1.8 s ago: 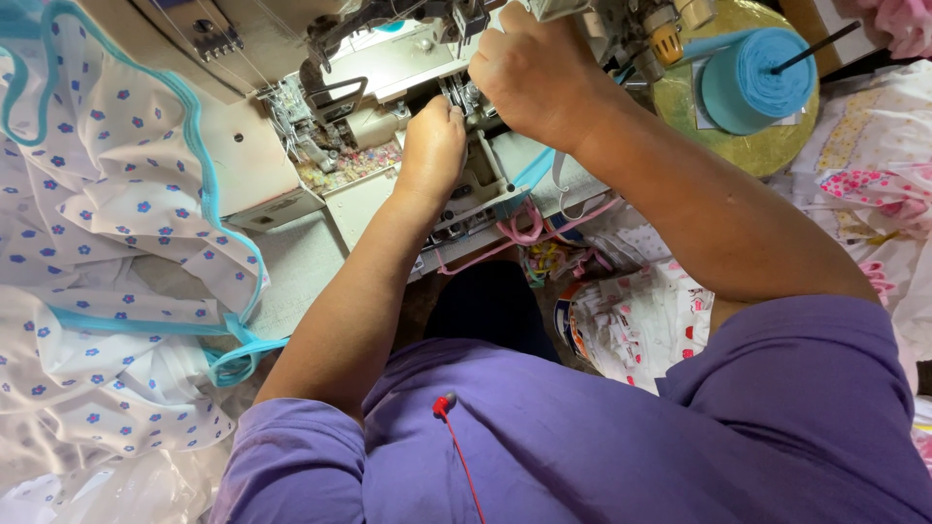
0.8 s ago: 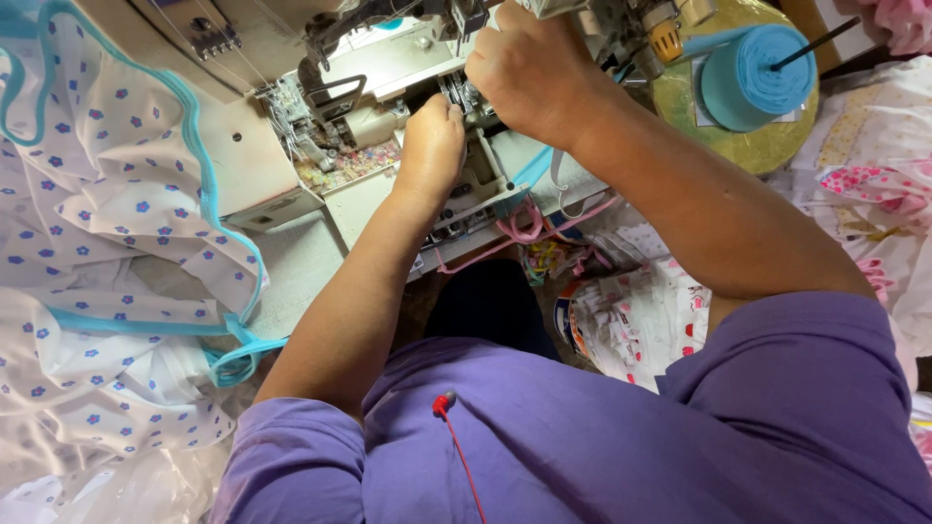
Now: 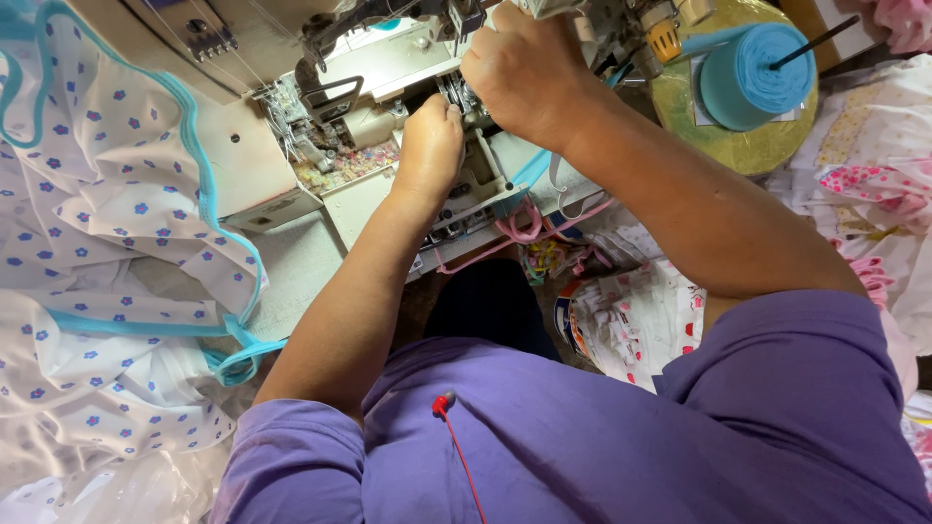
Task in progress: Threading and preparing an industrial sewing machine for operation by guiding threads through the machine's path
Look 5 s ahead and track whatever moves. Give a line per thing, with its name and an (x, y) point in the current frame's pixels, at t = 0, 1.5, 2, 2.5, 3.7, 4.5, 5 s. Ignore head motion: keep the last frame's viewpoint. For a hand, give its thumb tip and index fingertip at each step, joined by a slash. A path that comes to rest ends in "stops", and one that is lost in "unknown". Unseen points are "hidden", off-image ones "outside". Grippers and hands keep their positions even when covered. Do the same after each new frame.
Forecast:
metal tweezers with pink end: hidden hidden (480, 113) (554, 84) (512, 124) (532, 112) (493, 120)
left hand: (450, 107)/(449, 129) (448, 117)/(457, 126) (442, 125)/(447, 138) (438, 120)/(442, 138) (467, 128)/(471, 142) (461, 129)/(462, 143) (465, 127)/(472, 141)
right hand: (521, 68)/(503, 82) (540, 101)/(525, 114) (532, 104)/(513, 117) (578, 113)/(571, 135) (513, 139)/(505, 111) (542, 126)/(556, 111) (532, 130)/(504, 107)

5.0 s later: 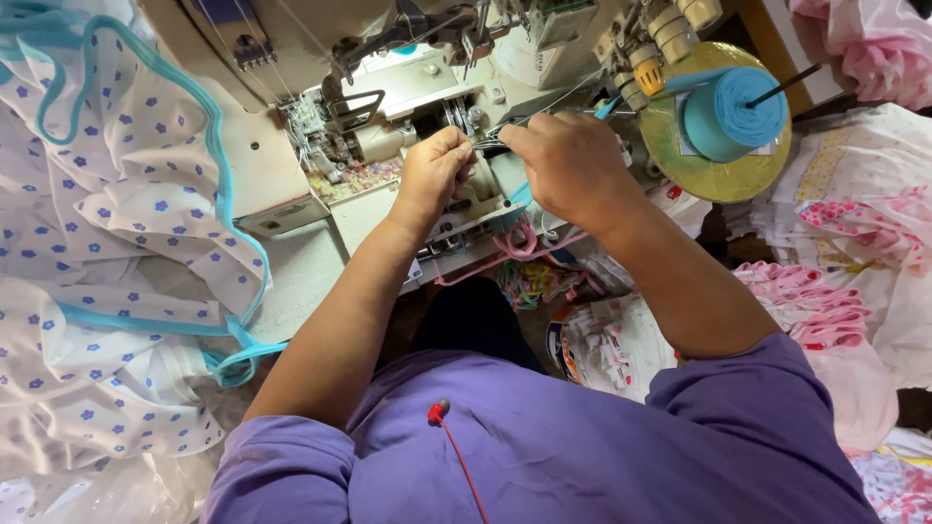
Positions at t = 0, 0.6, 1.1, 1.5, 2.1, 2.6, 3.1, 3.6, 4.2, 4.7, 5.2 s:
left hand: (468, 148)/(474, 161) (467, 148)/(474, 159) (447, 140)/(444, 150) (450, 137)/(446, 152) (449, 139)/(451, 153) (448, 141)/(448, 154) (449, 142)/(448, 154) (447, 142)/(445, 154) (446, 144)/(445, 151) (447, 129)/(448, 129) (452, 122)/(452, 128)
right hand: (530, 151)/(506, 130) (527, 148)/(516, 148) (526, 98)/(513, 114) (524, 103)/(509, 114) (513, 96)/(499, 107) (509, 95)/(501, 110) (510, 103)/(496, 110) (509, 102)/(498, 113) (521, 102)/(508, 109) (520, 105)/(508, 121) (533, 106)/(517, 118)

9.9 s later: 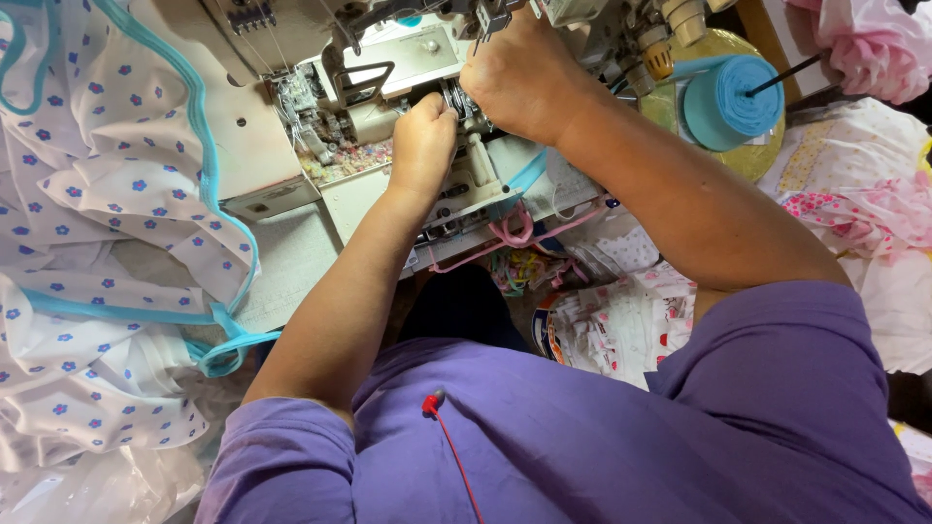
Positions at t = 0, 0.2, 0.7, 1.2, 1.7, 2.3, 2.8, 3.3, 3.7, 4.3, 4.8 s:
right hand: (520, 79)/(505, 92) (520, 80)/(504, 93) (522, 86)/(501, 94) (518, 83)/(503, 92) (503, 88)/(493, 94) (504, 83)/(495, 88) (507, 84)/(497, 89) (498, 89)/(489, 94) stops

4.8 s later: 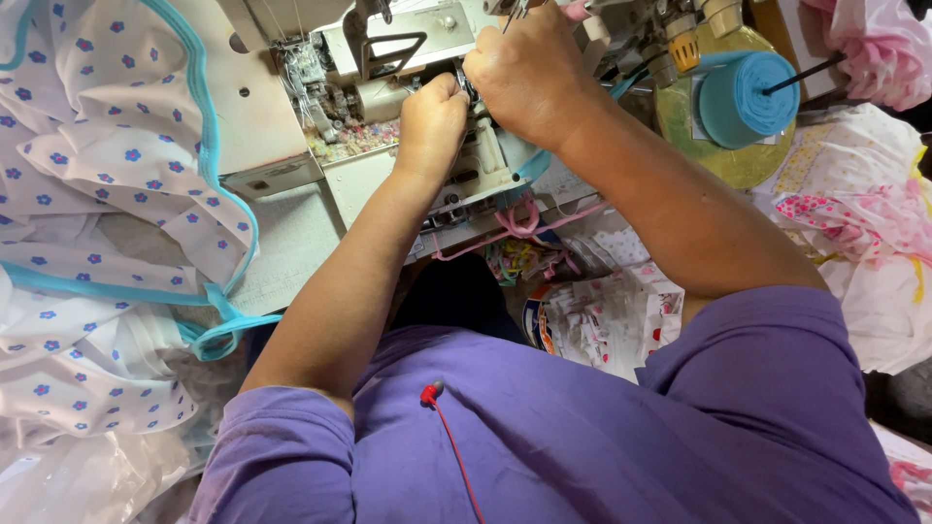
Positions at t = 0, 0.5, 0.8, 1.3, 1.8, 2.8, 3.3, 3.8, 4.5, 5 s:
metal tweezers with pink end: hidden hidden hidden hidden (453, 80) (431, 93) (422, 87) stops
left hand: (457, 99)/(449, 112) (455, 100)/(448, 112) (454, 100)/(450, 113) (454, 100)/(452, 111) (444, 101)/(452, 111) (401, 105)/(403, 125) (388, 113)/(392, 79) (398, 115)/(399, 78) (404, 114)/(403, 77) (404, 113)/(406, 74)
right hand: (515, 75)/(503, 80) (527, 71)/(509, 82) (521, 73)/(506, 81) (522, 79)/(509, 78) (504, 84)/(497, 89) (482, 96)/(477, 115) (478, 99)/(460, 106) (467, 91)/(455, 100) stops

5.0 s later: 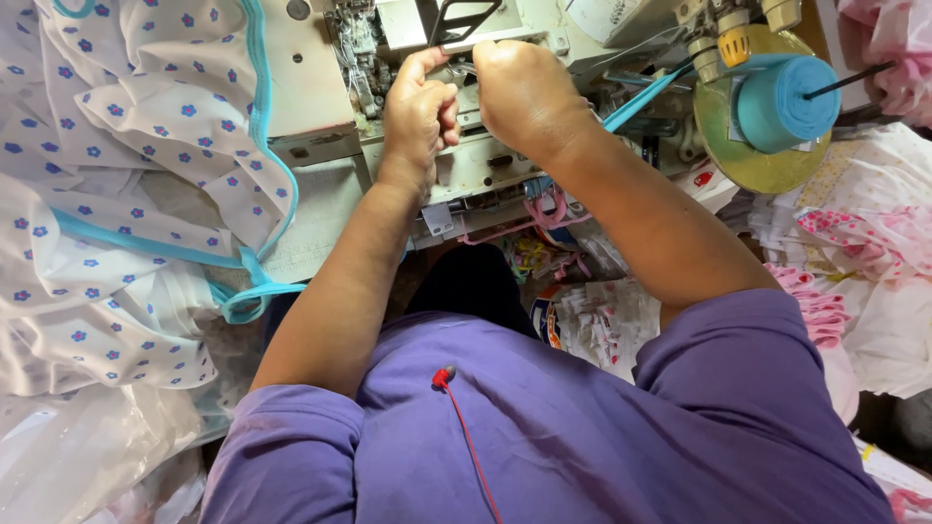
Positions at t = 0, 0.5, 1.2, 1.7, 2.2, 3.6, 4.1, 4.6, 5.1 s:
metal tweezers with pink end: (465, 67) (464, 63) (463, 108) (520, 113) (555, 92) (584, 88) (602, 115) (618, 141) (633, 164)
white sewing thread: (449, 67) (446, 70) (451, 80) (436, 74) (447, 81) (442, 89) (434, 100) (427, 110) (420, 120)
left hand: (446, 93)/(449, 55) (433, 94)/(433, 63) (440, 93)/(457, 102) (421, 106)/(428, 134) (422, 101)/(432, 126) (411, 120)/(424, 143) (395, 139)/(393, 153) (360, 174)/(362, 189) (352, 188)/(359, 212)
right hand: (510, 78)/(496, 82) (505, 77)/(496, 84) (492, 119)/(487, 143) (509, 140)/(509, 146) (568, 101)/(576, 115) (597, 107)/(594, 105) (588, 165)/(582, 169) (587, 148)/(584, 151) (566, 141)/(563, 129)

